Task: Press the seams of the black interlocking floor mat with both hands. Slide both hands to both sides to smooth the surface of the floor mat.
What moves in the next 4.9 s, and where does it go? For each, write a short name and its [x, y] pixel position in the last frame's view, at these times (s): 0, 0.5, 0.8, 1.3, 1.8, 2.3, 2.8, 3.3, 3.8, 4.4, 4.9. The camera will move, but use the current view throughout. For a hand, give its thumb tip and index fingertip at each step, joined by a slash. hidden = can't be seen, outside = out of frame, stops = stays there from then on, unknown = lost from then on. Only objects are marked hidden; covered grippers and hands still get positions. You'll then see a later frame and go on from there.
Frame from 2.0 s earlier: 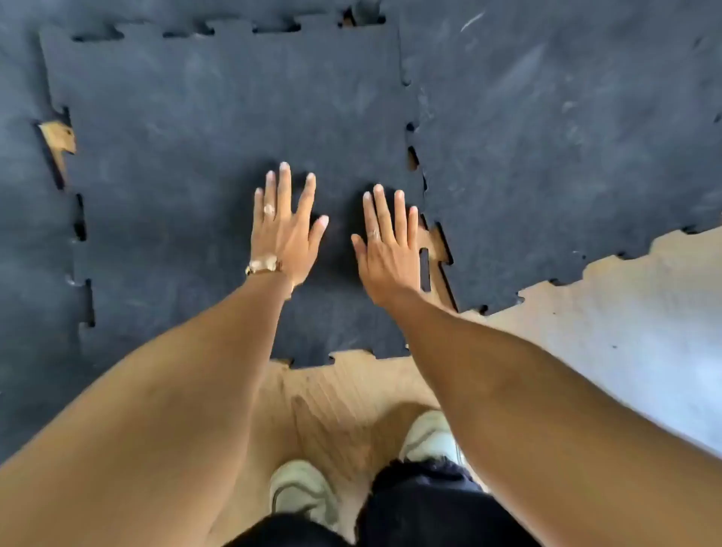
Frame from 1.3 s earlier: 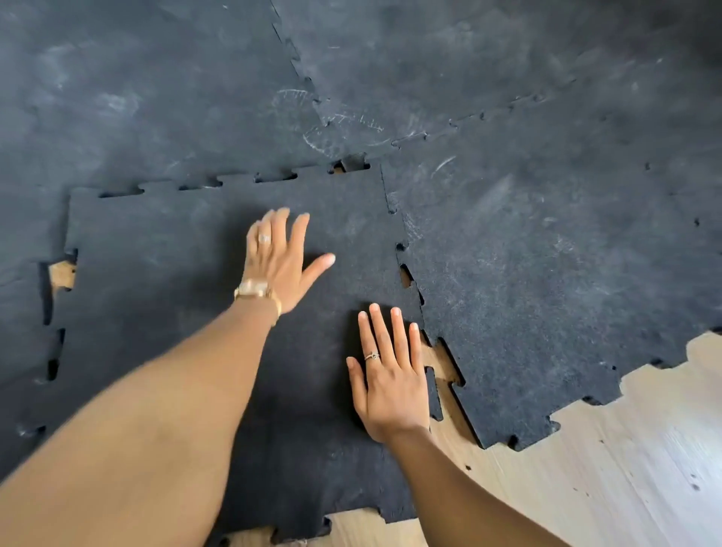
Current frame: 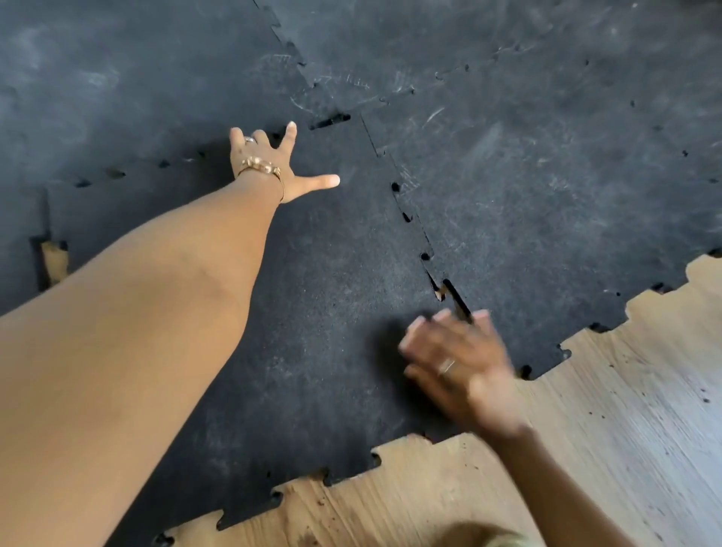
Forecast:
black interlocking floor mat tile: [259, 288] [269, 301] [277, 298] [277, 308] [288, 302] [277, 312] [268, 330] [230, 320] [225, 320] [221, 332] [210, 314]
left hand: [342, 174]/[291, 123] [260, 237]/[197, 209] [141, 317]/[42, 341] [122, 343]/[71, 413] [140, 350]/[105, 428] [132, 359]/[66, 416] [273, 245]/[215, 218] [337, 166]/[317, 125] [354, 147]/[320, 121] [395, 289]/[379, 255] [410, 300]/[433, 275]
right hand: [399, 378]/[407, 326] [353, 317]/[399, 273] [316, 299]/[393, 242] [338, 278]/[389, 261] [382, 235]/[416, 217] [380, 250]/[414, 244] [373, 274]/[406, 246] [365, 214]/[403, 186] [364, 212]/[396, 187] [402, 340]/[435, 308] [424, 329]/[454, 297]

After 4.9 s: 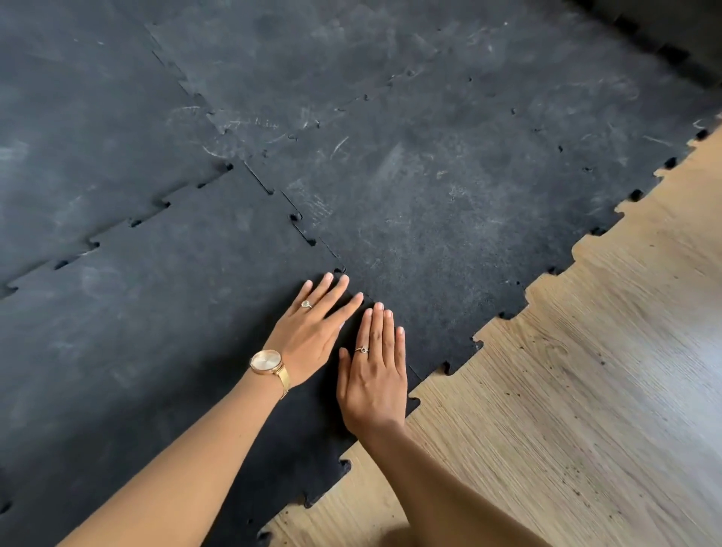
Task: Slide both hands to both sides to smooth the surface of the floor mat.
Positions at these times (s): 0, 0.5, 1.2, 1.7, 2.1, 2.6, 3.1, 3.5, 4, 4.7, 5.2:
black interlocking floor mat tile: [152, 367] [163, 352] stops
left hand: [336, 321]/[354, 294] [327, 308]/[326, 267] [226, 240]/[178, 226] [224, 239]/[176, 226] [222, 238]/[176, 224] [186, 221]/[142, 211] [188, 220]/[142, 208] [190, 221]/[145, 208] [191, 222]/[146, 210] [110, 252]/[63, 247] [112, 254]/[67, 249]
right hand: [349, 347]/[374, 312] [370, 244]/[387, 225] [373, 234]/[386, 223] [303, 192]/[332, 172] [250, 141]/[279, 125] [255, 167]/[286, 146] [215, 121]/[239, 96] [217, 130]/[242, 109] [201, 162]/[213, 135] [173, 140]/[205, 117] [144, 172]/[165, 142]

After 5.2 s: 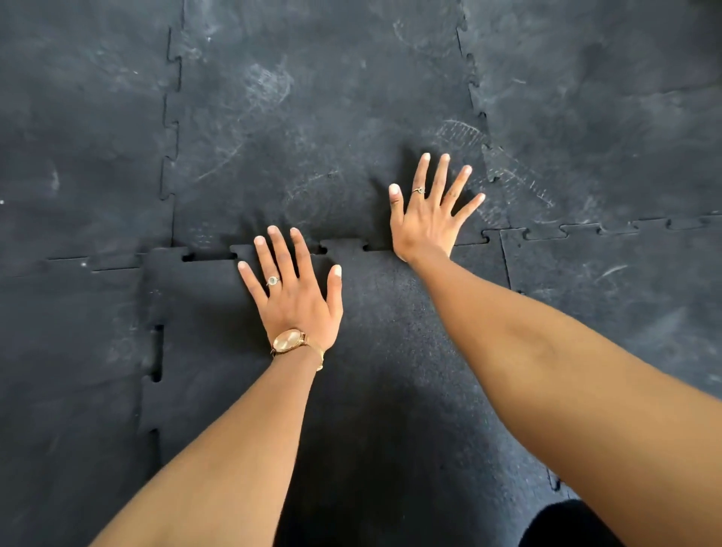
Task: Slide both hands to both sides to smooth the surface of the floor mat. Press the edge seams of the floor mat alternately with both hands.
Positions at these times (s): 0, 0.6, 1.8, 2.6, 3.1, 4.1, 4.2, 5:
left hand: [331, 269]/[289, 235] [292, 217]/[258, 189] [222, 305]/[173, 271] [118, 355]/[53, 354] [116, 355]/[52, 354] [124, 357]/[57, 355] [123, 356]/[56, 354] [120, 355]/[51, 354]
right hand: [396, 187]/[430, 160] [397, 187]/[429, 161] [295, 195]/[323, 160] [195, 220]/[237, 174] [69, 172]/[115, 110] [85, 207]/[112, 164] [89, 207]/[117, 158] [212, 203]/[257, 162]

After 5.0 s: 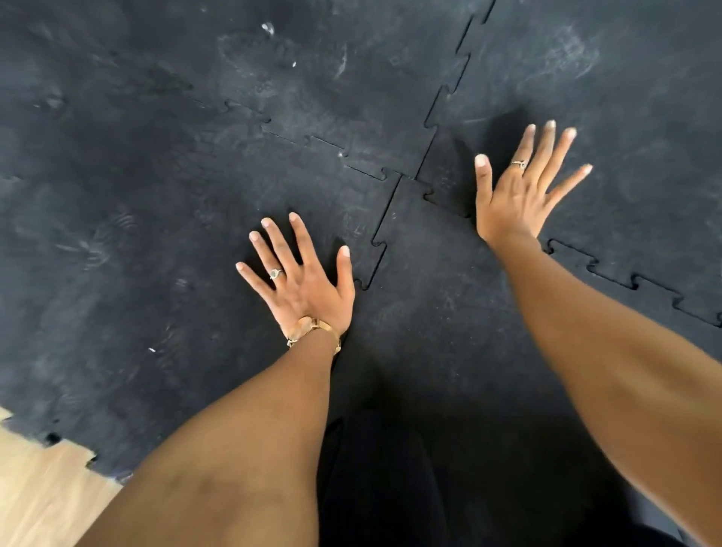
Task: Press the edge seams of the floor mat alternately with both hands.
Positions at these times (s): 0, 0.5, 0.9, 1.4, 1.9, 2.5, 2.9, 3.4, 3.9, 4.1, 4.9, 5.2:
left hand: [341, 250]/[289, 220] [340, 252]/[291, 224] [364, 227]/[328, 179] [388, 286]/[373, 232] [374, 337]/[359, 282] [364, 312]/[324, 262] [369, 359]/[349, 302] [395, 411]/[411, 345] [371, 453]/[361, 383] [370, 471]/[360, 407] [347, 500]/[310, 430] [358, 456]/[326, 389]
right hand: [482, 154]/[537, 133] [404, 222]/[457, 198] [428, 216]/[455, 194] [456, 296]/[484, 268] [436, 303]/[468, 270] [436, 334]/[473, 303] [537, 355]/[484, 309] unknown

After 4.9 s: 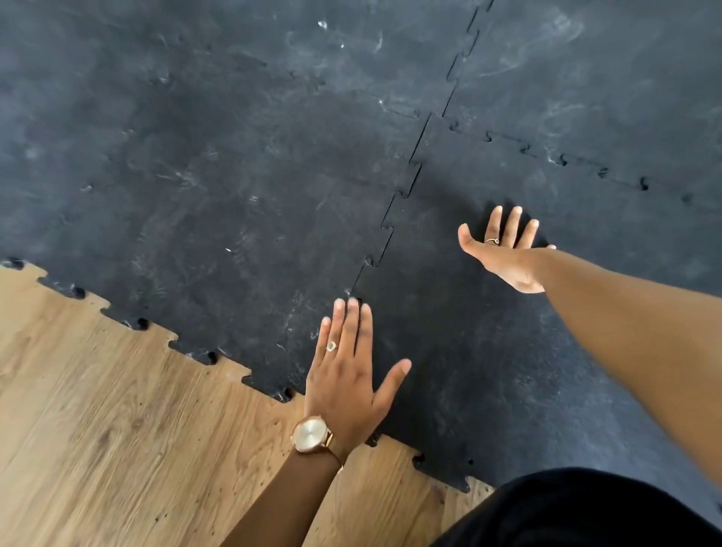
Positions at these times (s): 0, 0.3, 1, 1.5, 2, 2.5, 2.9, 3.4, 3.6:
left hand: [401, 354]/[364, 305] [408, 325]/[376, 276] [455, 232]/[432, 168] [474, 193]/[464, 130] [470, 157]/[456, 124] [433, 235]/[426, 202] [436, 238]/[429, 200] [441, 243]/[423, 203] [451, 374]/[432, 320]
right hand: [560, 250]/[514, 211] [554, 251]/[509, 211] [542, 254]/[510, 208] [460, 252]/[488, 222] [452, 257]/[494, 212] [460, 318]/[504, 208] [462, 316]/[506, 208] [474, 303]/[519, 249] [545, 416]/[601, 395]

